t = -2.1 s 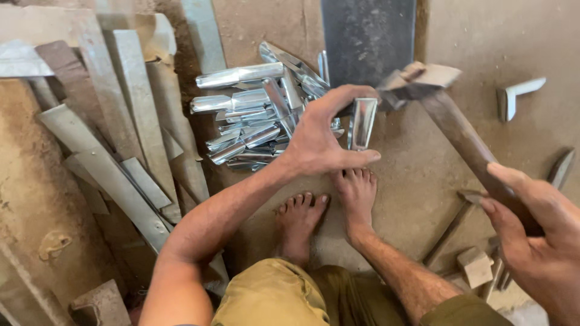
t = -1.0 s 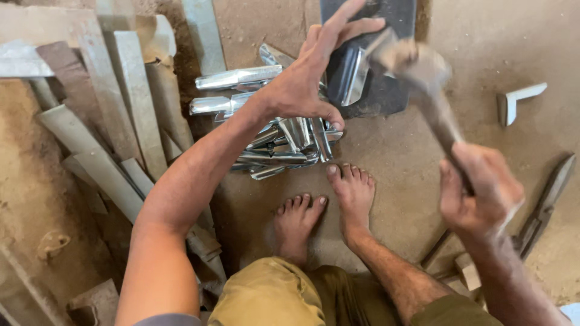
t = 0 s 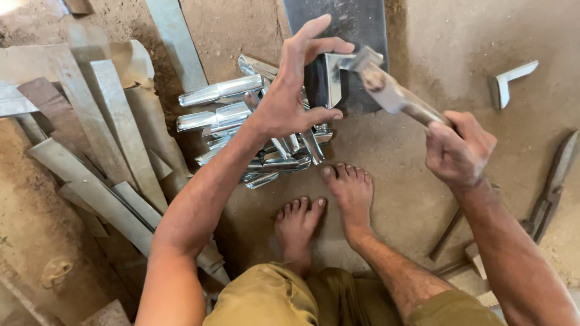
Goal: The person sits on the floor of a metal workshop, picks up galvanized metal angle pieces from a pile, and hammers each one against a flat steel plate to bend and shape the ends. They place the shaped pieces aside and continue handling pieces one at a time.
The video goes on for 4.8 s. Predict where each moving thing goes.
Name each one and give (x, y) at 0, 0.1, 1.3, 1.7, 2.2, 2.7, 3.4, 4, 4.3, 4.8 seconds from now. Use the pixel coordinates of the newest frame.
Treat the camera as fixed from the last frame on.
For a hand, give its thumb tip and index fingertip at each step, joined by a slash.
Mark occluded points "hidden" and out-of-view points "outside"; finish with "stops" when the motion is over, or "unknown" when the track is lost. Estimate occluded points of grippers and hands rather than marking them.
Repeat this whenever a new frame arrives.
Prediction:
wooden-handled hammer: (406, 102) (414, 120) (434, 105) (354, 161) (406, 136) (372, 128) (394, 152) (404, 166) stops
galvanized metal angle piece: (335, 72) (334, 74) (296, 105) (317, 101) (317, 131) (314, 109) (449, 44) stops
galvanized metal angle piece: (221, 91) (221, 91) (221, 91) (221, 91) (221, 91) (221, 91) (235, 79) (342, 160) (337, 156) (335, 155)
left hand: (345, 127)/(323, 22) (340, 128)/(324, 23) (334, 147)/(306, 101) (331, 129)/(304, 80) (318, 147)/(310, 115) (332, 127)/(301, 73) (220, 91)/(222, 61) (333, 151)/(347, 140) (320, 131)/(330, 127) (340, 139)/(344, 135)
right hand: (436, 137)/(440, 135) (428, 145)/(436, 144) (427, 166)/(456, 129) (391, 192)/(390, 168) (418, 186)/(430, 160) (406, 178)/(405, 155) (409, 180)/(411, 168) (357, 181)/(363, 150) (350, 179)/(363, 157) (345, 179)/(357, 170)

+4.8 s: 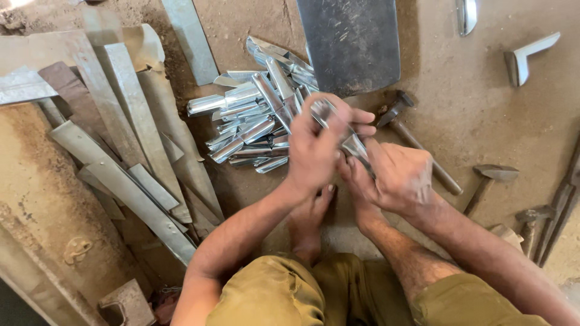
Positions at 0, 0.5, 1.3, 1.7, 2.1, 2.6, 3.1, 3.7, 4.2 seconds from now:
wooden-handled hammer: (412, 140) (412, 140) (438, 166) (366, 119) (368, 120) (364, 115) (362, 119) (398, 102) (456, 84)
galvanized metal angle piece: (344, 134) (364, 155) (331, 101) (321, 78) (319, 75) (320, 73) (322, 80) (323, 92) (345, 15)
left hand: (349, 117)/(353, 113) (356, 182)/(366, 120) (335, 122)/(307, 69) (329, 109)/(306, 48) (328, 108)/(309, 51) (332, 108)/(313, 51) (331, 107)/(311, 49) (335, 111)/(309, 44) (358, 69)/outside
right hand: (354, 160)/(367, 151) (366, 172)/(361, 177) (434, 186)/(447, 176) (396, 162)/(410, 138) (395, 160)/(404, 139) (398, 156)/(404, 135) (399, 157)/(401, 137) (424, 149)/(436, 125) (459, 156)/(492, 129)

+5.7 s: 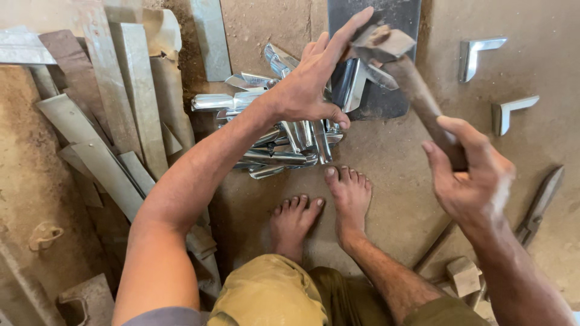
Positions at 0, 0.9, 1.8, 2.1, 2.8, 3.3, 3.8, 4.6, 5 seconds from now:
wooden-handled hammer: (412, 86) (461, 153) (412, 83) (407, 84) (410, 128) (379, 152) (418, 142) (394, 148) (407, 164)
galvanized metal angle piece: (360, 77) (363, 72) (355, 75) (355, 76) (332, 121) (335, 104) (322, 135) (322, 99) (299, 114)
left hand: (346, 135)/(358, 16) (390, 93)/(368, 7) (344, 127)/(357, 18) (343, 126)/(349, 13) (349, 141)/(341, 109) (344, 121)/(331, 75) (333, 151)/(329, 114) (333, 122)/(311, 74) (288, 96)/(311, 93)
right hand: (431, 156)/(451, 132) (444, 186)/(475, 182) (428, 157)/(452, 126) (425, 151)/(442, 126) (420, 186)/(438, 159) (404, 187)/(401, 168) (426, 190)/(440, 173) (410, 190)/(418, 171) (410, 198)/(413, 188)

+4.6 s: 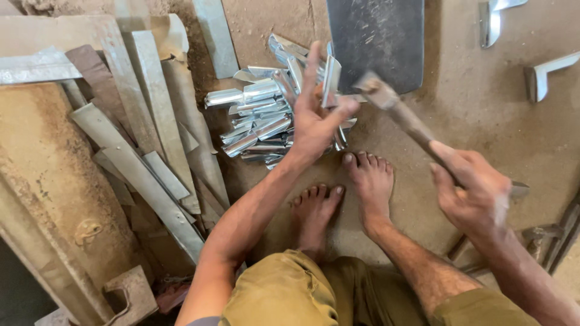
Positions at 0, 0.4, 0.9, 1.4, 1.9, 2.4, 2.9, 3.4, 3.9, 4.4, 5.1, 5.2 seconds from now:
wooden-handled hammer: (408, 122) (429, 142) (436, 140) (454, 149) (454, 149) (454, 149) (454, 149) (454, 149) (438, 152) (388, 123) (380, 144) (379, 127)
galvanized metal angle piece: (332, 83) (308, 101) outside stops
galvanized metal angle piece: (285, 89) (285, 89) (285, 89) (300, 103) (381, 169) (368, 148) (369, 155) (382, 165) (349, 92) (344, 83) (346, 85) (344, 78)
galvanized metal angle piece: (296, 74) (296, 74) (296, 74) (297, 92) (241, 8) stops
left hand: (344, 105)/(317, 59) (294, 83)/(317, 77) (293, 105)/(308, 76) (281, 106)/(281, 80) (357, 196)/(370, 172) (349, 126)/(364, 115) (385, 178)/(386, 121) (370, 186)/(382, 135) (354, 112)/(330, 56) (354, 107)/(334, 55) (341, 102)/(335, 54) (346, 104)/(336, 55)
right hand: (434, 170)/(440, 147) (437, 180)/(440, 168) (426, 171)/(429, 158) (411, 167)/(413, 152) (369, 183)/(381, 138) (367, 167)/(381, 144) (363, 175)/(372, 168) (381, 185)/(370, 178) (440, 185)/(453, 176) (405, 167)/(417, 143) (406, 168)/(413, 148) (407, 167)/(412, 147)

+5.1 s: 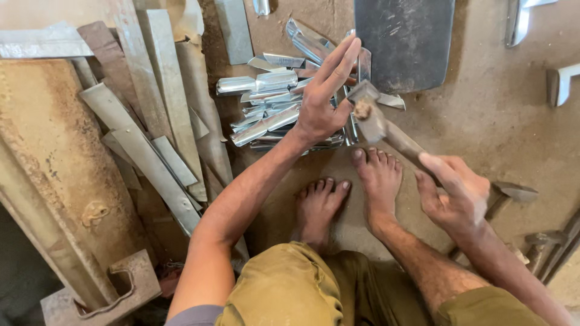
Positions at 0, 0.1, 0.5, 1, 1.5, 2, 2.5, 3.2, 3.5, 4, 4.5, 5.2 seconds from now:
wooden-handled hammer: (399, 140) (400, 122) (408, 130) (443, 109) (493, 102) (489, 97) (487, 68) (452, 108) (468, 92) (493, 134) (452, 102) (477, 73)
galvanized metal angle piece: (366, 77) (364, 69) (364, 71) (362, 86) (391, 22) (393, 103) (393, 49) (392, 52) (388, 53) (381, 58) (380, 64) (387, 57)
left hand: (356, 94)/(356, 43) (362, 97)/(357, 45) (363, 98)/(356, 43) (368, 104)/(352, 36) (415, 80)/outside (397, 136)/(396, 68) (384, 115)/outside (375, 118)/outside (369, 107)/outside (409, 111)/outside (378, 116)/outside (377, 111)/outside
right hand: (419, 166)/(429, 146) (420, 165)/(428, 145) (425, 162)/(433, 142) (450, 159)/(468, 134) (483, 170)/(514, 137) (521, 183)/(549, 138) (498, 145)/(529, 109) (461, 147)/(483, 121) (481, 133)/(500, 117) (488, 150)/(515, 140) (449, 139)/(472, 118) (472, 125)/(499, 87)

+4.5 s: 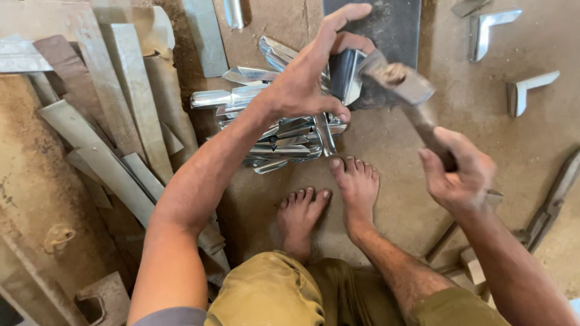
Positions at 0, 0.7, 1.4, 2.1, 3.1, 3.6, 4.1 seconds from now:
wooden-handled hammer: (419, 116) (438, 94) (388, 150) (422, 131) (437, 161) (404, 153) (438, 167)
galvanized metal angle piece: (353, 74) (360, 68) (333, 91) (317, 112) (292, 76) outside hidden
galvanized metal angle piece: (233, 13) (233, 13) (233, 13) (233, 13) (233, 13) outside (352, 153)
left hand: (352, 128)/(356, 16) (351, 123)/(359, 1) (340, 116)/(327, 71) (334, 130)/(329, 94) (315, 86)/(294, 40) outside (339, 143)/(350, 117)
right hand: (418, 149)/(437, 129) (437, 138)/(458, 105) (415, 185)/(423, 161) (431, 173)/(446, 151) (437, 184)/(455, 168) (412, 178)/(415, 164) (347, 173)/(359, 149)

